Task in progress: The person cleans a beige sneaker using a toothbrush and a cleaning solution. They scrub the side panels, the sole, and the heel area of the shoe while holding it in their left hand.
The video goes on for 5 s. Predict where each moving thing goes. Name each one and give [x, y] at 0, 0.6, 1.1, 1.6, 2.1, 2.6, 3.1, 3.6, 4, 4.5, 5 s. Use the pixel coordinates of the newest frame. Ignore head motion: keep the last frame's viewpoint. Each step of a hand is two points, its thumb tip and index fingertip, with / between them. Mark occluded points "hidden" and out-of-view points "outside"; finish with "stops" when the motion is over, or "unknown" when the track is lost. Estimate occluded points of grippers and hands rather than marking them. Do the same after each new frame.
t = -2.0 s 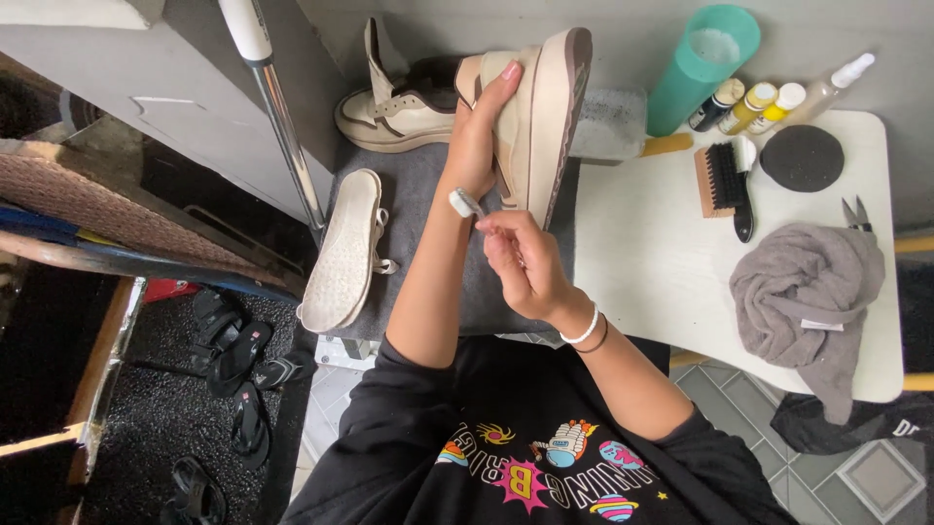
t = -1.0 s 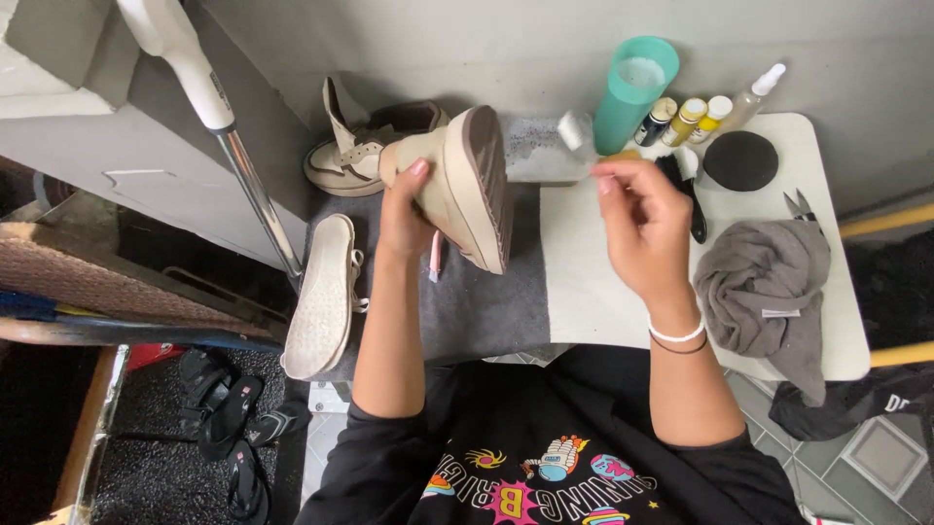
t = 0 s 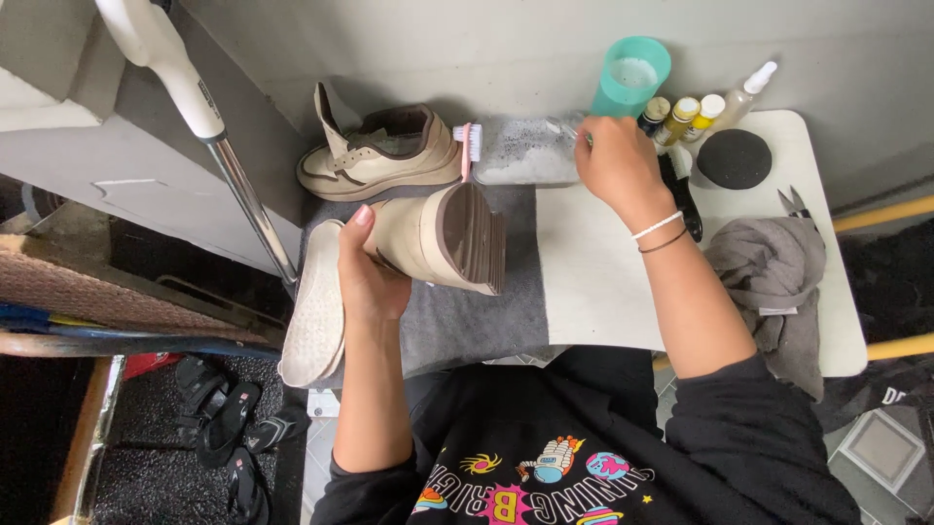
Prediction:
beige sneaker: [438, 238] [480, 234] [498, 225] [503, 223] [514, 223] [502, 222] [506, 215] [506, 215] [517, 210] [506, 203] [525, 208]
clear-handled toothbrush: [579, 134] [636, 166] [582, 244] [597, 225] [614, 239] [613, 281] [619, 271] [581, 234] [587, 224] [586, 252] [593, 224]
left hand: [363, 206]/[390, 207] [475, 195]/[436, 221] [496, 186]/[465, 224] [501, 185]/[462, 230] [511, 190]/[471, 237] [481, 211]/[489, 240] [470, 193]/[478, 230] [484, 194]/[487, 225] [495, 197]/[500, 225] [478, 192]/[487, 215] [504, 190]/[511, 208]
right hand: [588, 130]/[590, 152] [649, 179]/[630, 164] [635, 248]/[599, 238] [650, 238]/[616, 228] [657, 246]/[646, 248] [621, 289]/[615, 267] [629, 281]/[623, 269] [600, 247]/[603, 265] [606, 240]/[601, 251] [604, 271]/[600, 277] [604, 240]/[602, 250]

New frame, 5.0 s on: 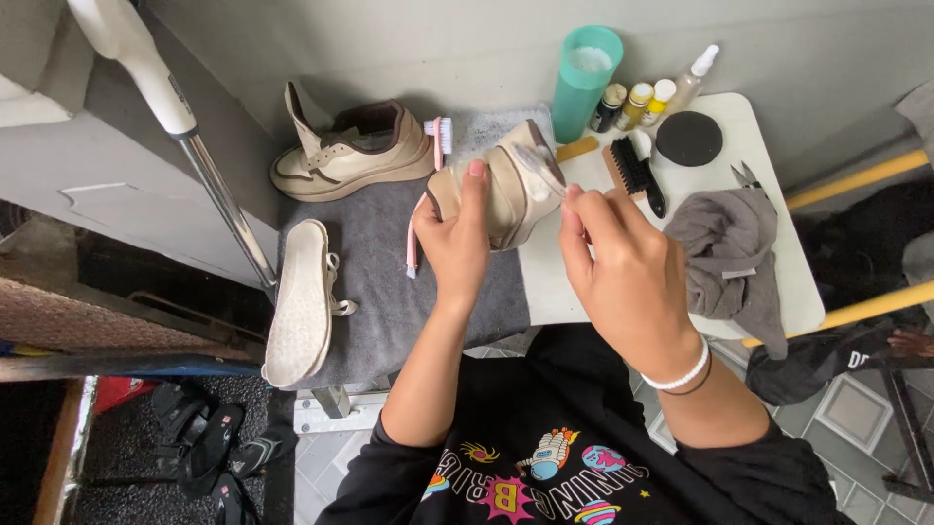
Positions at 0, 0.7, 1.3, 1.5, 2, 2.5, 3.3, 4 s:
clear-handled toothbrush: [563, 193] [566, 213] [581, 191] [590, 219] [574, 206] [569, 211] [581, 221] [581, 222]
left hand: [479, 172]/[487, 190] [464, 174]/[473, 192] [489, 173]/[498, 191] [484, 175]/[493, 195] [498, 182]/[507, 202] [483, 174]/[493, 189] [494, 178]/[505, 195] [491, 180]/[502, 192]
right hand: [574, 206]/[573, 217] [582, 227]/[578, 242] [592, 201]/[588, 205] [607, 237]/[601, 240] [584, 216]/[581, 225] [582, 224]/[580, 233] [594, 234]/[589, 243] [595, 235]/[593, 248]

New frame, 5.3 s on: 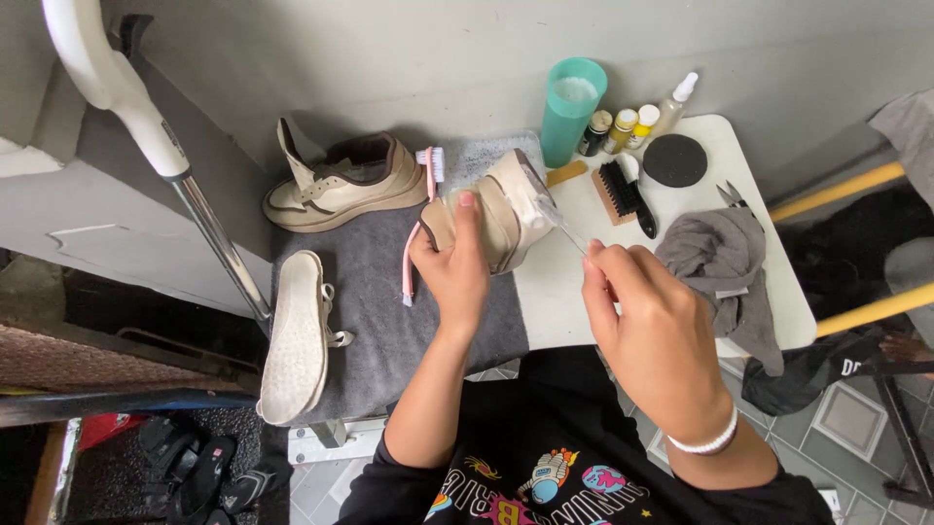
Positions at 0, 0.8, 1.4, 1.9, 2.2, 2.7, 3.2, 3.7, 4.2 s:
beige sneaker: [493, 214] [504, 211] [478, 200] [500, 204] [497, 204] [494, 209] [485, 210] stops
clear-handled toothbrush: [581, 246] [563, 228] [558, 250] [577, 216] [574, 232] [587, 211] [579, 219] [573, 237] [570, 233]
left hand: [471, 205]/[481, 220] [479, 203]/[490, 220] [447, 187]/[466, 212] [480, 176]/[483, 211] [474, 173]/[475, 208] [469, 169]/[448, 223] [460, 169]/[440, 225] stops
right hand: [594, 262]/[593, 271] [570, 245]/[567, 257] [569, 263]/[565, 269] [589, 222]/[593, 245] [589, 234]/[616, 265] [604, 206]/[641, 245] [603, 220]/[613, 228] [600, 245]/[597, 238] [592, 230]/[618, 252]

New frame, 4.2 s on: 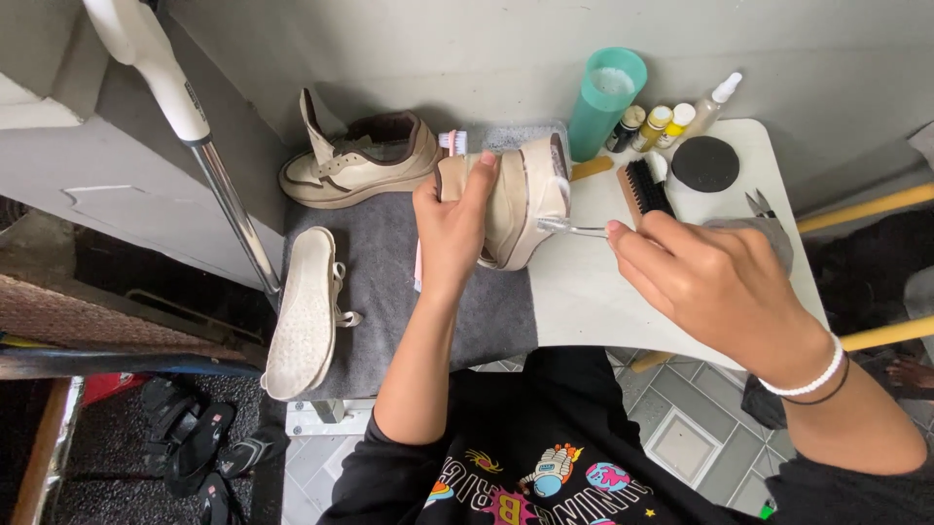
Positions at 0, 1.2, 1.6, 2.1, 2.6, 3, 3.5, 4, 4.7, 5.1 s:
beige sneaker: [508, 200] [508, 201] [522, 218] [527, 228] [529, 230] [527, 230] [534, 229] [532, 229] [518, 211] [519, 205]
clear-handled toothbrush: [598, 232] [600, 233] [624, 211] [623, 223] [625, 230] [626, 237] [634, 210] [626, 227] [622, 207] [611, 229]
left hand: [490, 153]/[457, 213] [491, 156]/[459, 212] [509, 172]/[477, 225] [519, 182]/[475, 233] [522, 190]/[483, 240] [520, 185]/[478, 238] [528, 188]/[484, 237] [524, 187]/[488, 236] [507, 163]/[470, 213] [510, 155]/[473, 208]
right hand: [622, 230]/[647, 255] [621, 231]/[643, 256] [652, 214]/[681, 232] [651, 234]/[674, 236] [651, 236]/[689, 248] [651, 248]/[659, 255] [659, 213]/[667, 231] [649, 228]/[668, 241] [646, 213]/[674, 228] [633, 232]/[652, 247]

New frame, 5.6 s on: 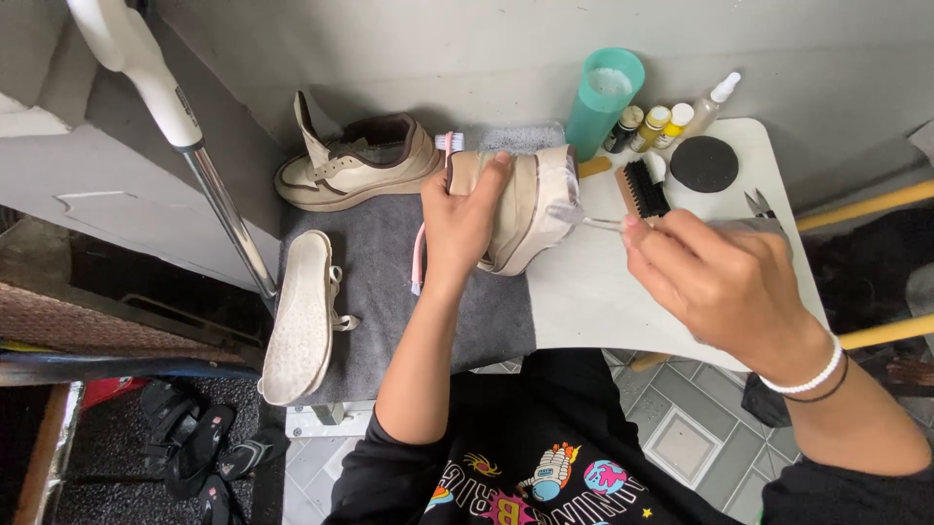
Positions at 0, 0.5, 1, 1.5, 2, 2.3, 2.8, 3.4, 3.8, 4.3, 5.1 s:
beige sneaker: [515, 204] [517, 200] [519, 196] [513, 194] [508, 194] [512, 199] [516, 195] [522, 197] [523, 196] [520, 197] [540, 216]
clear-handled toothbrush: [613, 225] [612, 225] [611, 221] [598, 231] [587, 243] [604, 229] [611, 222] [606, 229] [594, 243] [609, 233] [637, 233]
left hand: [502, 154]/[468, 206] [507, 145]/[469, 201] [511, 143]/[471, 196] [506, 147]/[495, 186] [499, 149]/[486, 188] [503, 151]/[490, 190] [503, 144]/[469, 194] [513, 154]/[504, 190] [514, 152]/[505, 188] [510, 154]/[503, 191] [532, 169]/[496, 215]
right hand: [632, 218]/[670, 266] [628, 216]/[654, 261] [628, 213]/[659, 260] [613, 238]/[630, 256] [603, 248]/[626, 270] [615, 234]/[639, 260] [624, 223]/[644, 250] [616, 235]/[636, 254] [605, 242]/[621, 265] [625, 236]/[641, 256] [654, 236]/[699, 263]

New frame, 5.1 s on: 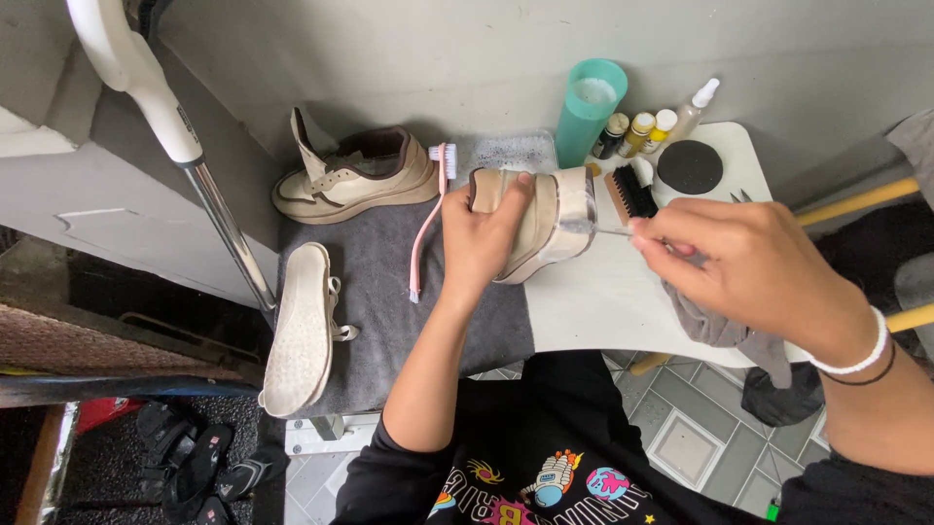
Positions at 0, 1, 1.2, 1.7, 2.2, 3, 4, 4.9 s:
beige sneaker: [533, 220] [521, 229] [521, 230] [521, 230] [505, 227] [488, 221] [469, 225] [466, 221]
clear-handled toothbrush: [626, 233] [625, 206] [619, 206] [612, 187] [604, 215] [579, 225] [556, 209] [547, 225]
left hand: [523, 175]/[490, 220] [511, 186]/[473, 238] [513, 187]/[476, 238] [511, 189]/[477, 238] [496, 182]/[460, 230] [480, 175]/[458, 214] [462, 179]/[436, 209] [459, 167]/[438, 199]
right hand: [642, 235]/[686, 260] [641, 213]/[680, 230] [634, 216]/[656, 231] [628, 195]/[643, 207] [618, 230]/[621, 239] [588, 226]/[594, 236] [561, 219]/[562, 225] [550, 227]/[558, 248]

